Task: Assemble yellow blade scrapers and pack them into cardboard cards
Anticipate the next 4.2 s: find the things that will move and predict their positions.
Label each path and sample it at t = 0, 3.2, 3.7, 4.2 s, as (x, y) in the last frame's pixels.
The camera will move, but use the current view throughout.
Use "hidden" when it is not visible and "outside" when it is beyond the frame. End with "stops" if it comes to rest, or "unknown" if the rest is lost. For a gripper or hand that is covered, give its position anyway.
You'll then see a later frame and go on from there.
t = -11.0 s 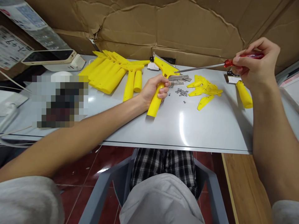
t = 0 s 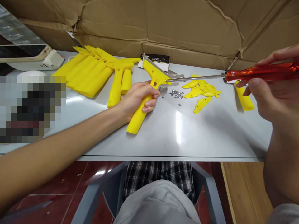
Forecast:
red-handled screwdriver: (231, 75) hidden (235, 84) (230, 83)

